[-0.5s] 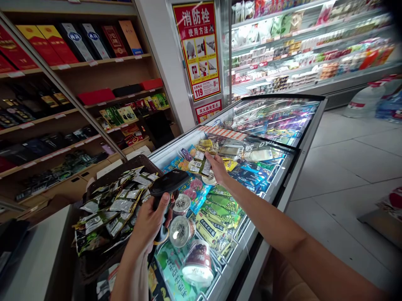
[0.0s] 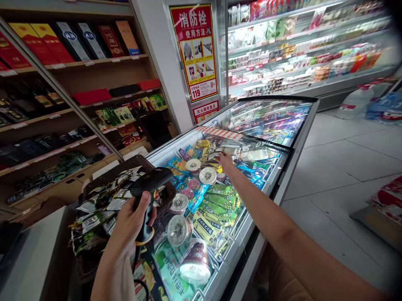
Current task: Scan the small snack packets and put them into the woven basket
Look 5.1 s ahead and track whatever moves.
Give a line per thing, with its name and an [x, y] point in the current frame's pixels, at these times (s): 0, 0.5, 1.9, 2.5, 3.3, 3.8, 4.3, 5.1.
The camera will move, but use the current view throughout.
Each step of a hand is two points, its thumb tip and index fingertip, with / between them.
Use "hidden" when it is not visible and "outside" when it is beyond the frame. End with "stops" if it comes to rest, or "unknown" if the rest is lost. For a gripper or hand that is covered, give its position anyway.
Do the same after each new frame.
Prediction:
black and yellow barcode scanner: [148, 192] [86, 212] [149, 196] [156, 194] [148, 196] [109, 213] [48, 238] [148, 202]
small snack packet with white label: hidden hidden [196, 166] [197, 166] [208, 165] [216, 151] hidden hidden
small snack packet with white label: hidden hidden hidden hidden hidden hidden [127, 200] [192, 169]
left hand: [156, 191]/[154, 199] [94, 202]/[102, 213] [156, 193]/[154, 201] [160, 190]/[160, 201] [155, 194]/[153, 201] unknown
right hand: [217, 150]/[218, 154] [172, 173]/[173, 171] [200, 154]/[200, 158] [201, 153]/[202, 159] [211, 155]/[210, 159] unknown

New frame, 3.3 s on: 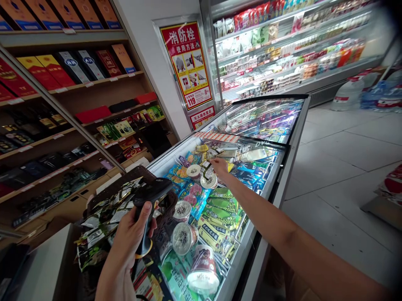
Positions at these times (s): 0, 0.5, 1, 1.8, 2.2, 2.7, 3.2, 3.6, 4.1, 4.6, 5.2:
black and yellow barcode scanner: [150, 205] [112, 223] [56, 251] [150, 210] [152, 208] [151, 207] [132, 215] [64, 253] [34, 270] [80, 240] [148, 210]
small snack packet with white label: [209, 170] [215, 155] hidden hidden hidden hidden hidden hidden hidden hidden hidden
small snack packet with white label: hidden hidden [131, 211] [192, 175] [194, 175] [195, 174] [212, 162] hidden hidden hidden hidden
small snack packet with white label: hidden hidden hidden hidden hidden hidden hidden hidden [126, 198] [190, 179] [196, 173]

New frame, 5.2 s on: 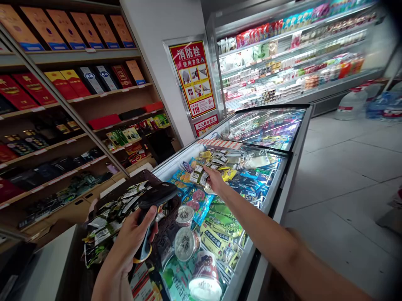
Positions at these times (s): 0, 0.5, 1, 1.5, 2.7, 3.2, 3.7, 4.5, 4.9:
black and yellow barcode scanner: [155, 207] [153, 207] [152, 206] [87, 237] [101, 230] [154, 206] [159, 206] [158, 206] [127, 216]
small snack packet with white label: hidden hidden hidden hidden [197, 186] [201, 176] [201, 177] [201, 178] [213, 167]
left hand: [160, 205]/[156, 216] [161, 205]/[158, 217] [161, 206]/[154, 220] [100, 226]/[99, 244] [108, 221]/[115, 234] [160, 201]/[160, 212] [164, 202]/[164, 215] [164, 202]/[162, 215] [139, 209]/[132, 226]
right hand: [202, 165]/[203, 168] [204, 165]/[204, 167] [201, 173]/[204, 175] [200, 179]/[203, 178] [191, 183]/[193, 179] [203, 167]/[204, 167] [204, 169]/[204, 168] [204, 170]/[204, 169] [208, 167]/[217, 161]

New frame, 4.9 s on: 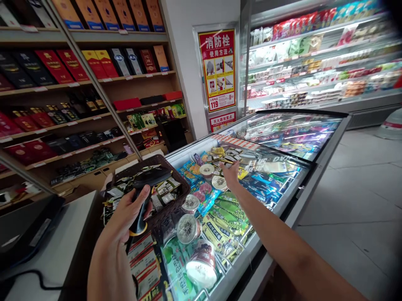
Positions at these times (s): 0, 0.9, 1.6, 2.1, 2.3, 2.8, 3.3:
black and yellow barcode scanner: [144, 190] [101, 207] [186, 180] [195, 183] [195, 183] [196, 185] [180, 182]
small snack packet with white label: hidden [164, 198] [213, 167] [213, 167] [213, 167] [213, 167] [230, 170]
left hand: [155, 186]/[147, 200] [110, 193]/[118, 205] [190, 181]/[189, 192] [200, 185]/[197, 197] [201, 185]/[197, 196] [202, 186]/[197, 201] [187, 181]/[184, 193]
right hand: [220, 162]/[231, 158] [161, 209]/[161, 199] [207, 171]/[214, 167] unknown

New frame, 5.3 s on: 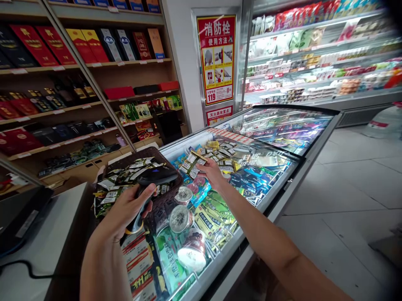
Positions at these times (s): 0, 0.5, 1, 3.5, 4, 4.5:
black and yellow barcode scanner: [151, 186] [104, 197] [45, 224] [165, 181] [117, 197] [61, 216]
small snack packet with white label: [192, 164] [203, 169] hidden hidden hidden hidden
left hand: [158, 184]/[155, 196] [114, 186]/[114, 201] [60, 210]/[67, 223] [170, 179]/[166, 190] unknown
right hand: [195, 164]/[197, 160] [206, 169]/[210, 161] [127, 175]/[136, 183] unknown

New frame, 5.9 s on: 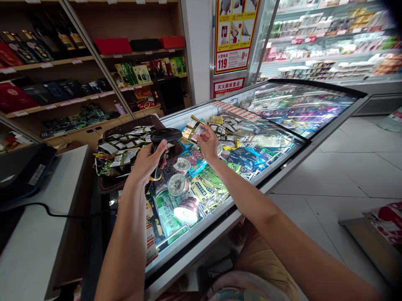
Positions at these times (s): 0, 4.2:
right hand: [194, 134]/[198, 127] [197, 131]/[198, 139]

